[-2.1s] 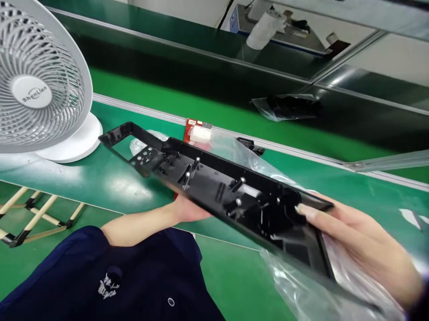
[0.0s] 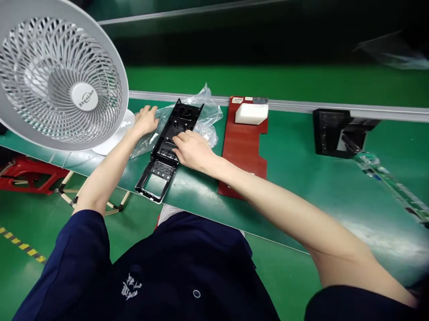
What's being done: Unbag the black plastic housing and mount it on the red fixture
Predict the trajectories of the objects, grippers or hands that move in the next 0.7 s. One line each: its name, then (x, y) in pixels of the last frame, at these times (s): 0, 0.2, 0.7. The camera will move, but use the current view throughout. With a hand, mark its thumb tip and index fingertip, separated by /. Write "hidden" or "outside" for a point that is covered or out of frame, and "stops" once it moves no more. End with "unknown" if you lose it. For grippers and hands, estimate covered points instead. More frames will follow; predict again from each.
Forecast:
black plastic housing: (171, 145) (183, 142) (222, 132)
left hand: (156, 119)/(155, 107) (160, 122)/(157, 110) (146, 133)/(145, 115)

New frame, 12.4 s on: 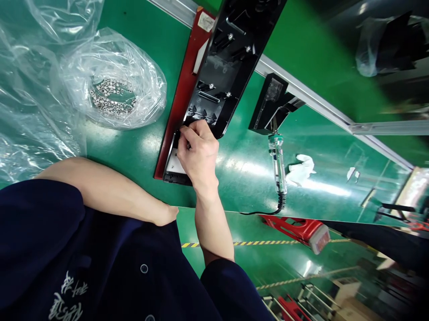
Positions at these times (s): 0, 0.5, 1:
right hand: (188, 128)/(179, 128) (222, 172)/(219, 171) (221, 181)/(215, 170)

